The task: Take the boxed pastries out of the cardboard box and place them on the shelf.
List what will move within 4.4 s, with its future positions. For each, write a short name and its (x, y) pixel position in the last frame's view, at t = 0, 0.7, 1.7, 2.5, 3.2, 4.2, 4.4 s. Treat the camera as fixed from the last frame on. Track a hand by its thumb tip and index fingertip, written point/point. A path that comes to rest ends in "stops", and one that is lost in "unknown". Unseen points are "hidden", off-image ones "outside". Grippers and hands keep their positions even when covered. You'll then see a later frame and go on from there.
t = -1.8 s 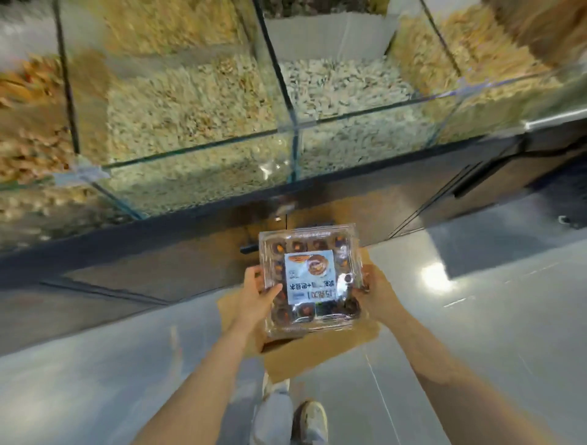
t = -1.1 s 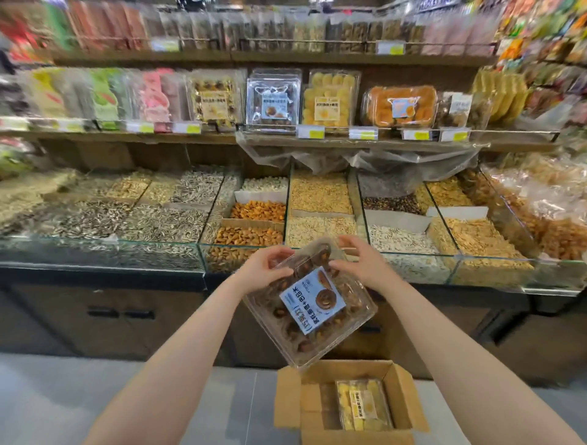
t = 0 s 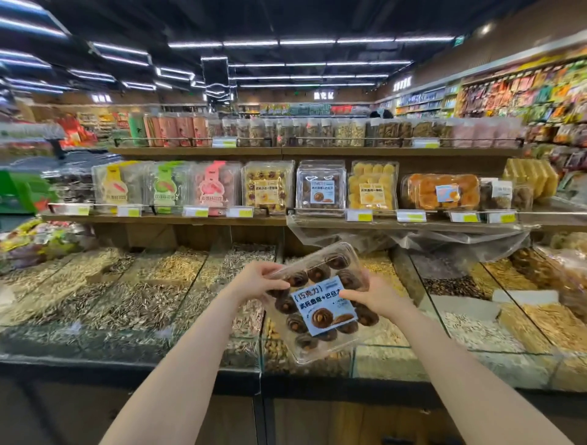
clear box of chocolate cookies with blue label: (322, 303) (335, 222) (323, 190) (321, 194) (317, 188) (325, 191) (325, 191)
left hand: (288, 284)/(291, 271) (306, 219)/(306, 219) (303, 191)/(297, 180) (306, 195)/(297, 174) (323, 182)/(319, 176) (469, 384)/(470, 380) (468, 428)/(470, 423)
right hand: (337, 291)/(342, 271) (343, 217)/(351, 207) (328, 181)/(340, 177) (326, 189)/(344, 170) (344, 181)/(347, 175) (525, 433)/(517, 430) outside

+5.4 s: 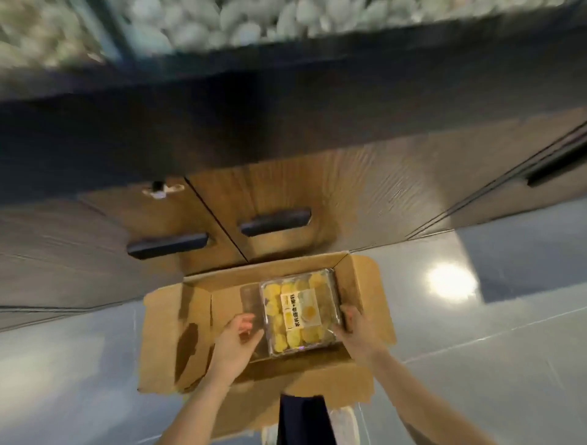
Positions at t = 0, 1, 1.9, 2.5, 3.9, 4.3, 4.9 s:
clear box of yellow cookies: (301, 311) (290, 322) hidden hidden hidden hidden hidden
left hand: (264, 331)/(257, 317) (213, 335)/(192, 293) unknown
right hand: (330, 325)/(338, 310) (350, 337)/(365, 283) unknown

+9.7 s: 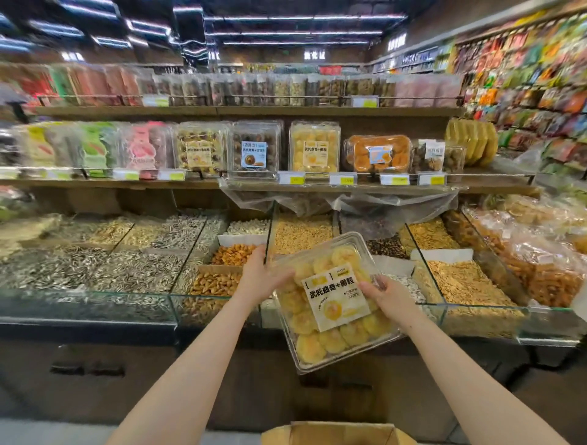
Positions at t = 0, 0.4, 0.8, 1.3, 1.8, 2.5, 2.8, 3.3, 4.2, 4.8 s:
clear box of yellow cookies: (335, 300) (275, 261) (281, 217) (293, 183) (301, 149) (316, 147) (316, 150) (316, 156) (311, 154) (307, 157)
left hand: (296, 270)/(269, 244) (237, 260)/(233, 243) (249, 214)/(247, 202) (264, 178)/(264, 171) (273, 144)/(271, 132) (297, 144)/(293, 138) (297, 145)/(293, 139) (297, 152)/(290, 145) (288, 139)/(281, 126) (323, 132)/(319, 115)
right hand: (356, 280)/(360, 279) (296, 248)/(303, 249) (286, 215)/(302, 209) (297, 179)/(312, 173) (306, 146)/(323, 137) (327, 141)/(336, 133) (329, 144)/(337, 137) (329, 154)/(337, 145) (315, 142)/(330, 125) (340, 145)/(350, 129)

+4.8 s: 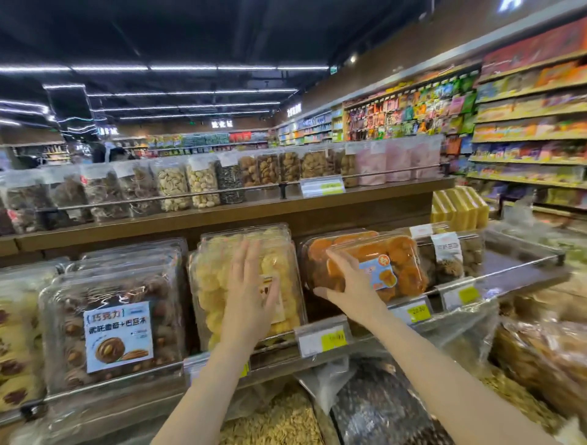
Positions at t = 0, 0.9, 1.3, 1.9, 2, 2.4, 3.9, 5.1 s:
clear box of orange cakes with blue label: (379, 271) (361, 276) (354, 272) (363, 273) stops
clear box of assorted brown cookies with white label: (450, 257) (450, 257) (450, 257) (450, 257) (450, 257) (447, 257) (443, 258) (516, 270)
left hand: (277, 272)/(259, 238) (350, 271)/(311, 257) (334, 253)/(304, 264) (367, 255)/(340, 234) (388, 254)/(370, 232) (449, 251)/(439, 229) (445, 256)/(433, 234) (545, 313)/(518, 286)
right hand: (314, 285)/(324, 246) (386, 263)/(395, 250) (367, 248)/(375, 225) (389, 250)/(392, 225) (411, 254)/(413, 231) (484, 246)/(497, 230) (475, 237)/(476, 234) outside/(580, 304)

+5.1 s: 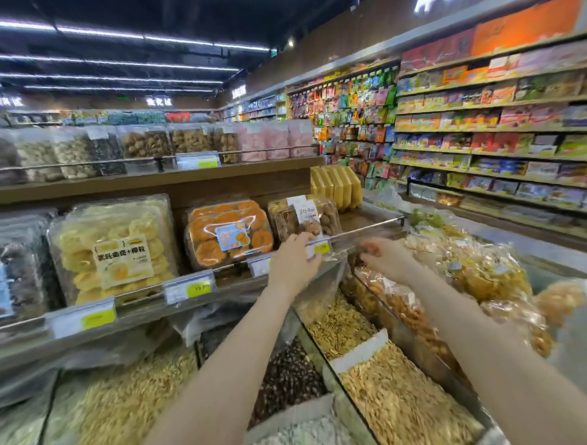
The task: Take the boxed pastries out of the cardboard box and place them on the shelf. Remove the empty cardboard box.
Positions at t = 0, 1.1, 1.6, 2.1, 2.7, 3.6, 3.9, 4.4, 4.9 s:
left hand: (320, 248)/(313, 232) outside outside outside outside unknown
right hand: (360, 255)/(359, 244) outside outside outside outside unknown

